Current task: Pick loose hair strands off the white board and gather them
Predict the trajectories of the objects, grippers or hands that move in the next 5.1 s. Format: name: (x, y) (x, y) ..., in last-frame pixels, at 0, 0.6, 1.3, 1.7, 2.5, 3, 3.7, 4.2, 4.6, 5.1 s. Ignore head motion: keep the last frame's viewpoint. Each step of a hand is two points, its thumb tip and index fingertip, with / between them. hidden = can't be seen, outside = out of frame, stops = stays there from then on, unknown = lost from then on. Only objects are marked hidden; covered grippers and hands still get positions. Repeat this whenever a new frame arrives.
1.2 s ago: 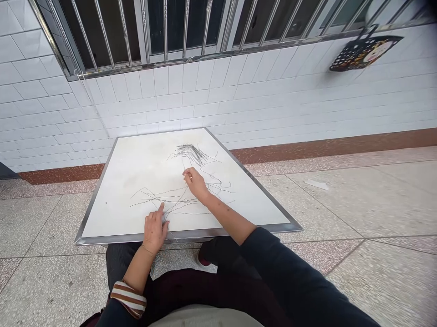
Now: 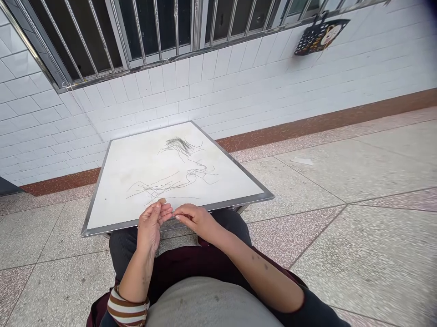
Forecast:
thin dark hair strand: (173, 213) (174, 220) (181, 218) (181, 216) (180, 215) (180, 215) (178, 220) (171, 222) (170, 220) (170, 224)
left hand: (159, 203)/(164, 201) (163, 218)/(166, 205) (174, 223)/(181, 207) (176, 223)/(179, 207) (167, 217)/(166, 205) (176, 218)/(173, 204) (178, 219)/(174, 204) (156, 212)/(151, 199) (144, 209)/(137, 197) (158, 214)/(154, 201)
right hand: (177, 215)/(174, 218) (185, 218)/(181, 221) (188, 219)/(184, 222) (187, 217)/(185, 220) (191, 211)/(188, 212) (186, 215)/(182, 214) (181, 223)/(179, 225) (189, 230)/(188, 236) (199, 229)/(198, 236) (184, 234)/(180, 231)

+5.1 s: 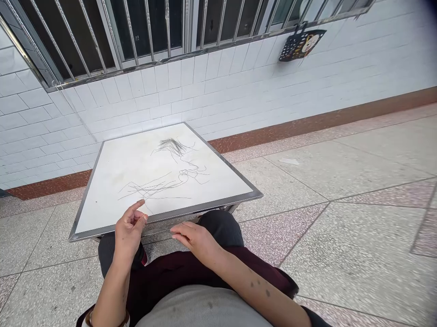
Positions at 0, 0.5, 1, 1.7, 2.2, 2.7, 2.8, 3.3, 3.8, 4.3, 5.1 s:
thin dark hair strand: (159, 224) (161, 222) (175, 196) (170, 160) (169, 158) hidden hidden hidden hidden hidden hidden
thin dark hair strand: hidden hidden hidden hidden hidden (150, 185) (151, 185) (158, 187) (162, 217) (163, 222) (165, 221)
left hand: (148, 214)/(143, 201) (147, 212)/(139, 198) (126, 204)/(125, 200) (125, 204)/(125, 199) (126, 205)/(125, 200) (125, 205)/(124, 200) (125, 205)/(124, 200) (125, 204)/(124, 199) (155, 210)/(155, 204) (151, 214)/(150, 210) (141, 213)/(137, 203)
right hand: (174, 234)/(170, 231) (179, 231)/(173, 232) (187, 211)/(184, 211) (172, 168)/(173, 167) (167, 168)/(166, 168) (156, 181)/(155, 183) (157, 181)/(157, 184) (162, 189)/(163, 191) (164, 223)/(167, 224) (167, 224)/(170, 232) (173, 221)/(170, 226)

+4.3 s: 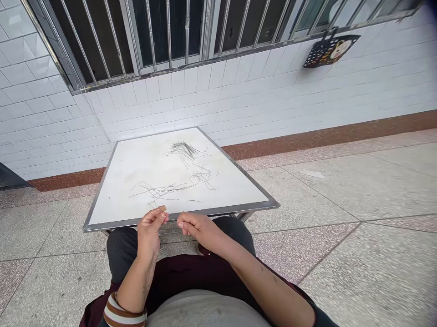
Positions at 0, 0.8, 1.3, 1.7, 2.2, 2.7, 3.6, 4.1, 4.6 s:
thin dark hair strand: (175, 221) (178, 220) (178, 220) (177, 218) (169, 214) (175, 217) (183, 217) stops
left hand: (164, 212)/(163, 208) (155, 210)/(150, 201) (166, 218)/(171, 204) (166, 218)/(164, 202) (145, 209)/(141, 198) (161, 218)/(162, 205) (174, 223)/(174, 208) (173, 224)/(173, 208) (168, 228)/(174, 210)
right hand: (179, 223)/(182, 231) (185, 221)/(182, 225) (186, 220)/(185, 227) (190, 219)/(186, 222) (191, 216)/(186, 218) (189, 218)/(182, 220) (192, 213)/(189, 216) stops

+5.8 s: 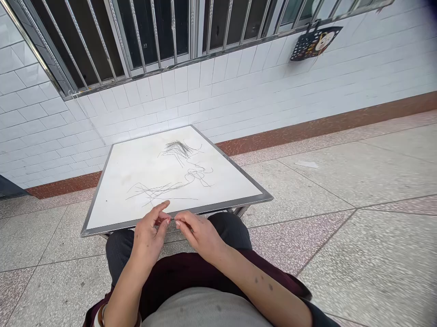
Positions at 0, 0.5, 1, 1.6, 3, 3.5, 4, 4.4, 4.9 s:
thin dark hair strand: (173, 219) (175, 220) (170, 221) (166, 220) (158, 219) (165, 217) (185, 176) (180, 164) (178, 160)
left hand: (168, 219)/(169, 204) (173, 219)/(173, 204) (166, 219)/(165, 204) (156, 216)/(154, 201) (136, 213)/(132, 201) (146, 212)/(138, 197) (135, 206)/(136, 203) stops
right hand: (179, 222)/(177, 225) (180, 223)/(176, 227) (178, 225)/(175, 228) (179, 225)/(177, 228) (181, 224)/(178, 221) (182, 224)/(178, 226) (190, 188)/(188, 191) (182, 174)/(184, 173) (180, 164)/(181, 162)

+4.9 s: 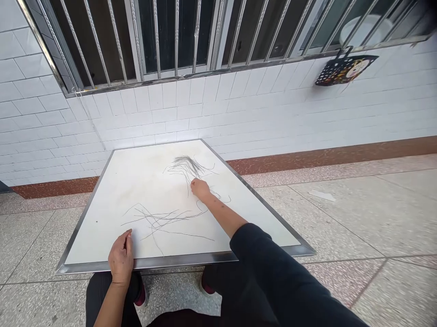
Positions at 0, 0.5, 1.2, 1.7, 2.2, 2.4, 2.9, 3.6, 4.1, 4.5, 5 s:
long dark hair strand: (187, 234) (180, 232) (195, 261) (180, 294) (178, 292) (175, 289) (189, 300) (175, 291) (209, 314) (207, 310) (199, 294)
left hand: (129, 236)/(131, 230) (129, 235)/(130, 228) (132, 239)/(128, 227) (168, 273)/(168, 262) (147, 268)/(149, 258) (131, 269)/(131, 253) (163, 284)/(170, 262) (122, 273)/(117, 246) (179, 296)/(194, 276) (185, 298)/(197, 274) (188, 298)/(197, 273)
right hand: (188, 183)/(190, 182) (181, 231)/(178, 231) (205, 259)/(201, 261) (189, 292)/(183, 292) (192, 286)/(190, 294) (198, 280)/(194, 287) (200, 290)/(194, 295) (201, 286)/(195, 289) (200, 293)/(195, 300) (204, 289)/(200, 300) (201, 282)/(199, 292)

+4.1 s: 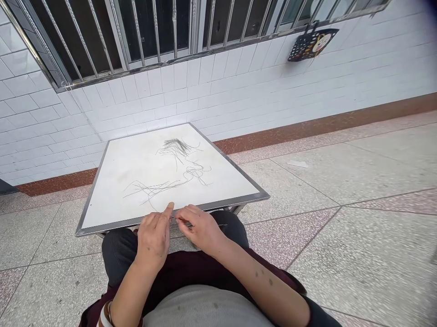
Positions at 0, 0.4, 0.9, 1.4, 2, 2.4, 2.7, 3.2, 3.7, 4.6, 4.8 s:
long dark hair strand: (183, 221) (182, 221) (178, 214) (169, 216) (167, 219) (166, 219) (164, 221) (162, 222) (156, 221) (156, 221) (159, 222)
left hand: (167, 220)/(174, 204) (171, 220)/(177, 204) (173, 221)/(177, 204) (164, 217)/(165, 200) (165, 215)/(162, 201) (162, 215)/(162, 204) (159, 215)/(160, 205) (153, 214)/(155, 205) (141, 209)/(140, 201) (140, 211)/(138, 199) (144, 211)/(142, 200)
right hand: (181, 219)/(178, 223) (184, 217)/(181, 223) (182, 214)/(181, 219) (174, 219)/(168, 218) (172, 221)/(168, 225) (173, 224)/(170, 229) (173, 226)/(169, 231) (173, 229)/(170, 233) (173, 230)/(171, 236) (174, 230)/(170, 227) (176, 230)/(172, 231)

